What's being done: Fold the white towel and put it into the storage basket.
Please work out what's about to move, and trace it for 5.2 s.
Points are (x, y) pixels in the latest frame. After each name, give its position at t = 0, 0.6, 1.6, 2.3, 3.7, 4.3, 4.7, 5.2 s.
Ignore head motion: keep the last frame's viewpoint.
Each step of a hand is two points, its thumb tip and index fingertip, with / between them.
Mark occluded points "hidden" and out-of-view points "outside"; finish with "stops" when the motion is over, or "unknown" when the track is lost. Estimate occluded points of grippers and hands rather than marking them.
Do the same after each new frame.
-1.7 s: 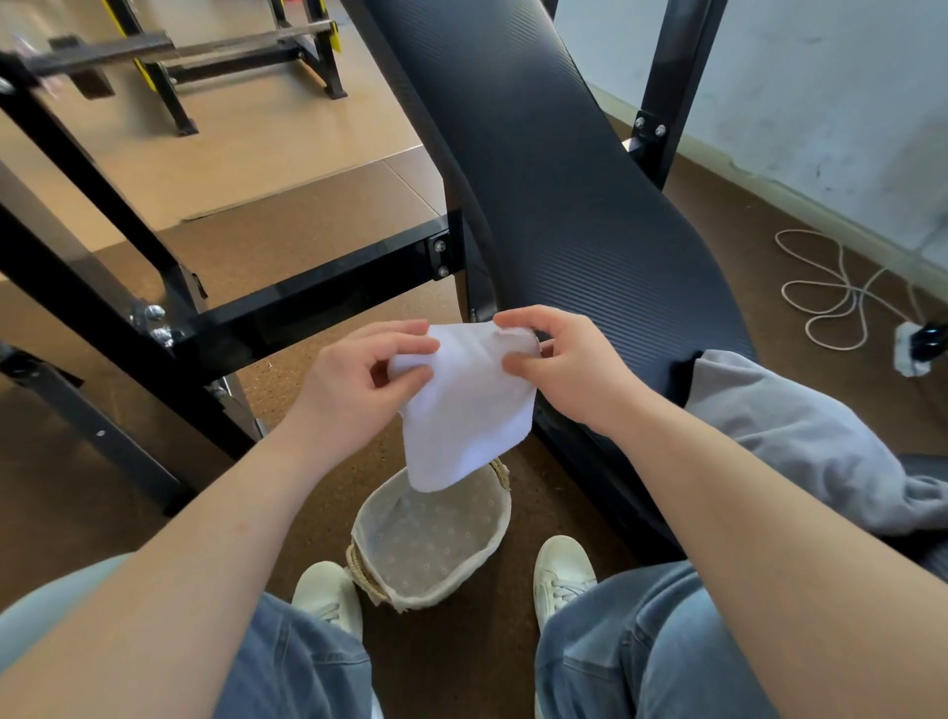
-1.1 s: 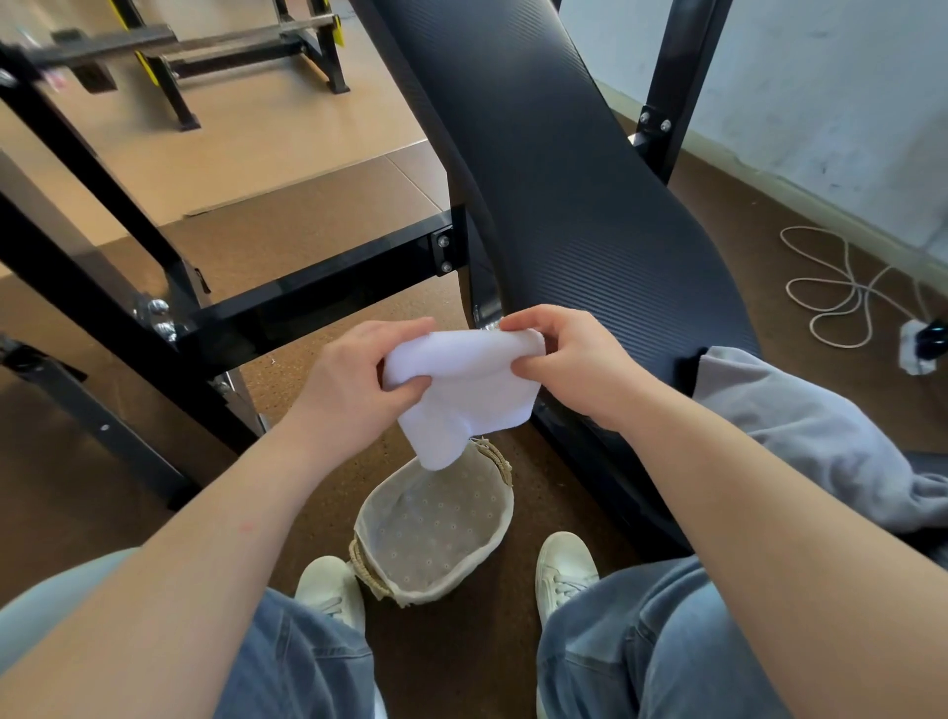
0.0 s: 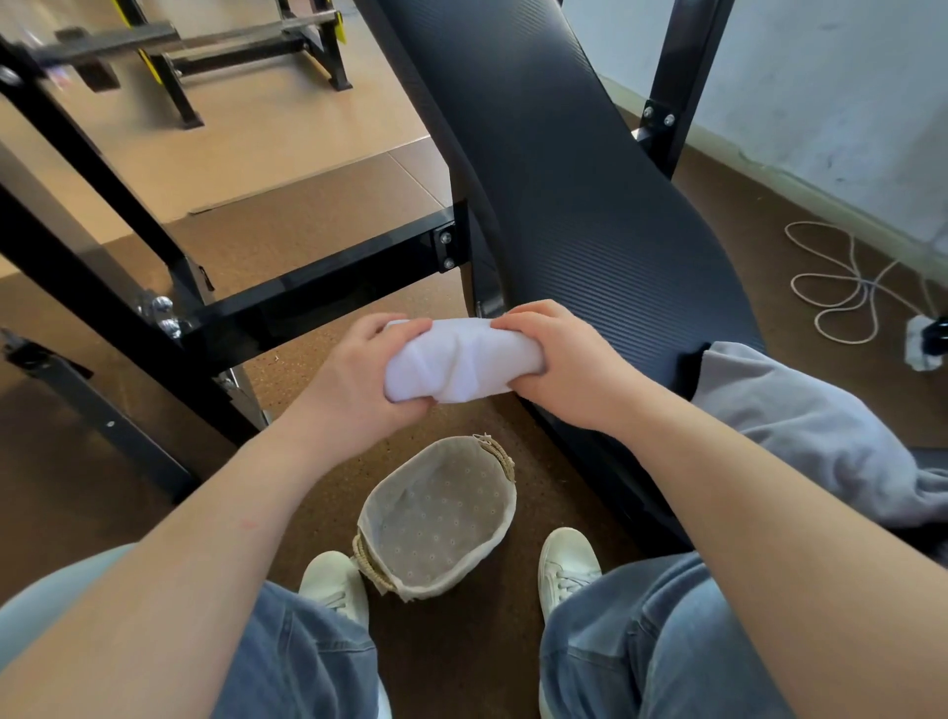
small white towel: (462, 360) (457, 360) (421, 438) (419, 489) (409, 554) (405, 558) (408, 546) (419, 549)
left hand: (430, 402)/(424, 322) (431, 356)/(416, 323) (359, 433)/(355, 408) (391, 469)/(369, 460) (379, 543)/(367, 504) (376, 546)/(367, 504) (377, 547)/(367, 504) (386, 526)/(356, 465)
right hand: (507, 378)/(490, 319) (497, 331)/(484, 326) (398, 429)/(422, 401) (394, 474)/(393, 458) (408, 545)/(384, 507) (402, 568)/(376, 511) (396, 565)/(366, 522) (409, 516)/(390, 460)

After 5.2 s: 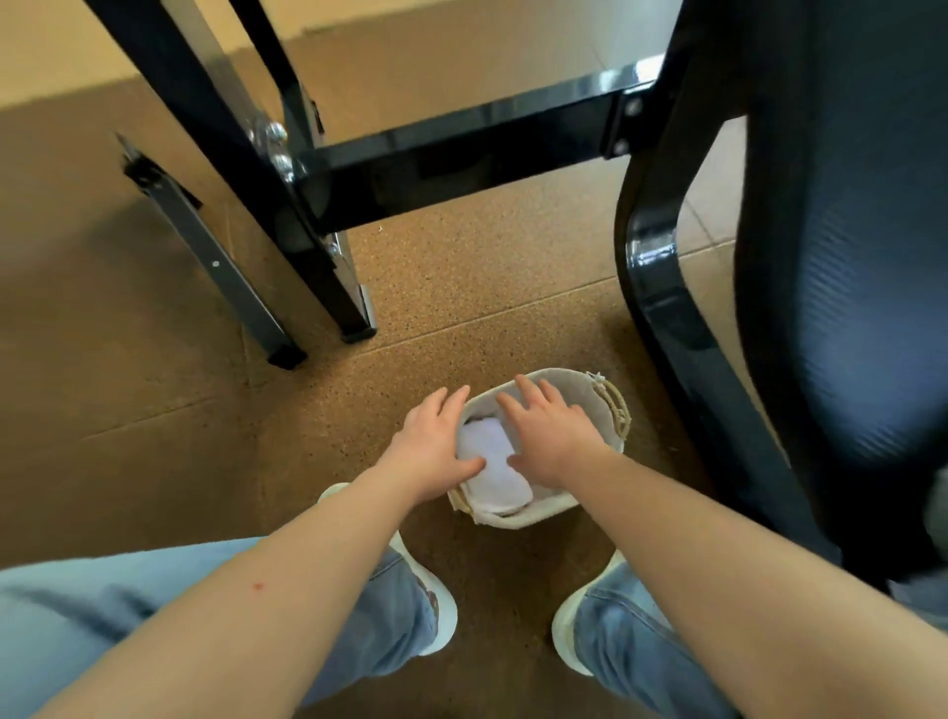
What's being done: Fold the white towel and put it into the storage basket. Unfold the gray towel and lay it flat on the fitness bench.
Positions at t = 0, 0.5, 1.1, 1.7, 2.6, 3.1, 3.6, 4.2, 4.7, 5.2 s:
left hand: (485, 457)/(462, 380) (602, 418)/(591, 289) outside outside outside outside outside outside outside outside
right hand: (510, 452)/(499, 384) (621, 399)/(623, 284) outside outside outside outside outside outside outside unknown

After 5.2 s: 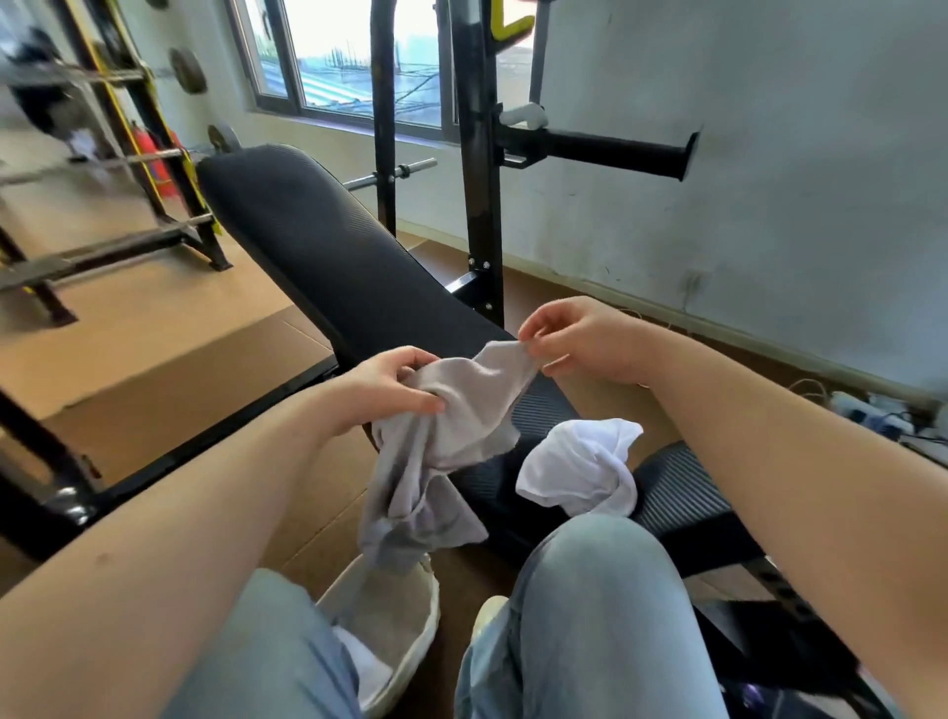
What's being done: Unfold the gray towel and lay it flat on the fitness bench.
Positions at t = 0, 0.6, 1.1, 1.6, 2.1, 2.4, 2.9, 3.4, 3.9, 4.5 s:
gray towel: (441, 445) (472, 448) (423, 435) (431, 378) (463, 294) (484, 264) (425, 290) (402, 306) (375, 300) (359, 288)
left hand: (446, 402)/(444, 372) (442, 312)/(438, 318) (339, 270)/(327, 286) (231, 173)/(217, 185) (196, 14)/(184, 18) (293, 24)/(289, 43) (272, 133)/(268, 139) (252, 190)/(252, 196) (230, 202)/(227, 209) (217, 203)/(213, 210)
right hand: (526, 350)/(521, 346) (488, 395)/(473, 387) (557, 348)/(551, 349) (587, 173)/(569, 173) (633, 22)/outside (638, 11)/outside (460, 145)/(479, 97) (403, 196)/(416, 154) (377, 198)/(377, 188) (342, 188)/(347, 169)

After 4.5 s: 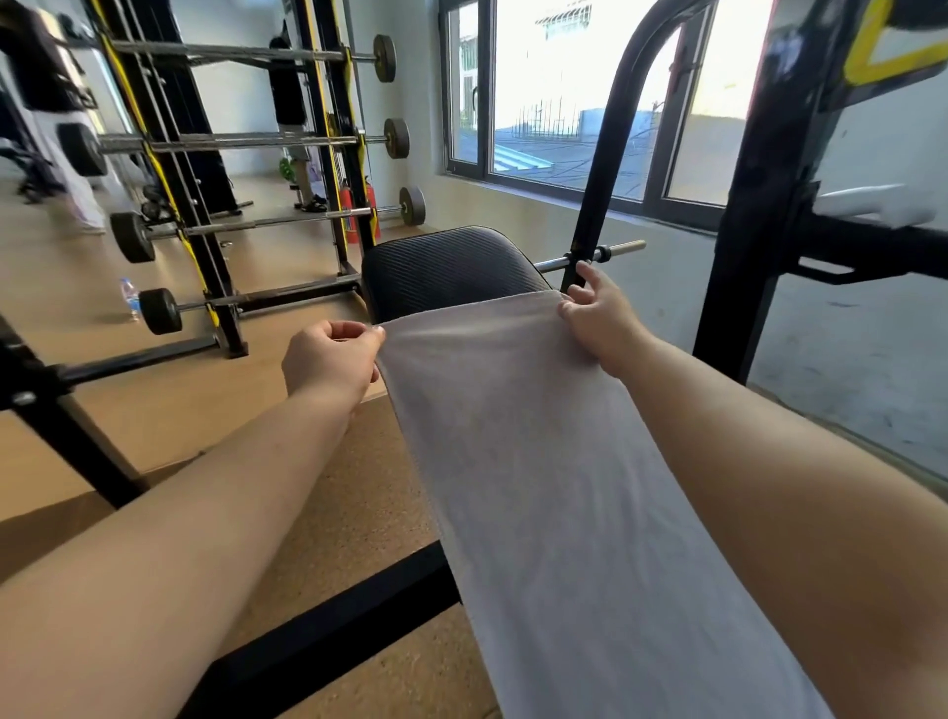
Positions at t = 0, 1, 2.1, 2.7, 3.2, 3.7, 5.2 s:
gray towel: (570, 511) (635, 601) (635, 605) (635, 619) (642, 614) (627, 556) (529, 445)
left hand: (374, 320)/(366, 330) (534, 457)/(507, 415) outside outside outside (504, 606)/(536, 629) (393, 330)/(387, 329)
right hand: (558, 304)/(569, 273) (646, 394)/(652, 361) outside outside outside (924, 536)/(852, 509) (575, 323)/(567, 323)

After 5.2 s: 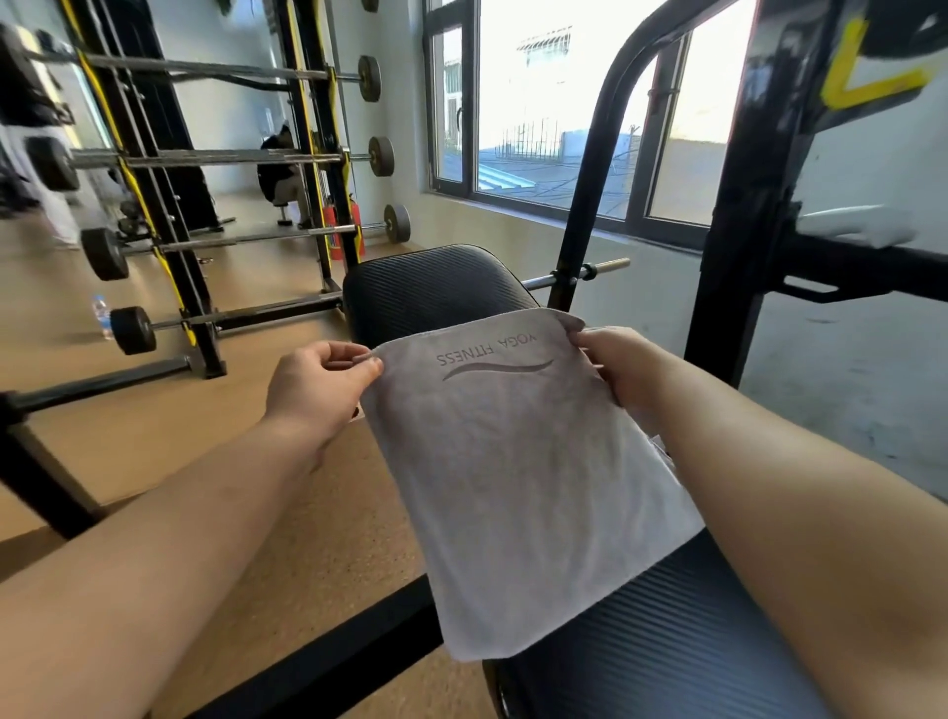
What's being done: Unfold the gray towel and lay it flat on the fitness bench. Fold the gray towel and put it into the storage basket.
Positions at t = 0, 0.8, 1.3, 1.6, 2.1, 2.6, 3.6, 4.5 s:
gray towel: (521, 474) (571, 512) outside hidden hidden hidden outside outside
left hand: (376, 353)/(369, 353) (377, 388)/(371, 370) (339, 581)/(327, 529) unknown
right hand: (566, 344)/(557, 343) (714, 310)/(697, 296) outside unknown

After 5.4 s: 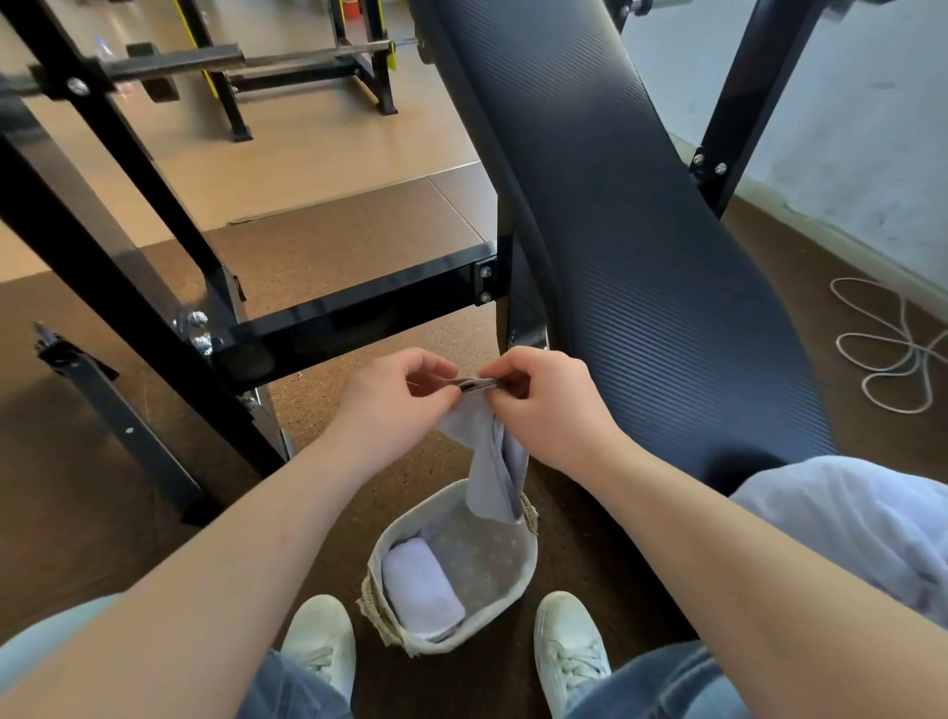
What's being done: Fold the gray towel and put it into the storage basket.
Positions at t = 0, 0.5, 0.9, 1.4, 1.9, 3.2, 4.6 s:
gray towel: (489, 445) (481, 462) (489, 475) (512, 456) (513, 444) (532, 459) (504, 463)
left hand: (456, 383)/(458, 368) (480, 385)/(487, 396) (487, 425)/(497, 409) (421, 411)/(430, 403) (471, 427)/(477, 405) (448, 452)/(466, 448) (452, 461)/(434, 458)
right hand: (492, 384)/(478, 369) (497, 397)/(488, 386) (511, 413)/(500, 404) (532, 392)/(522, 387) (524, 391)/(511, 379) (569, 392)/(550, 387) (578, 404)/(557, 400)

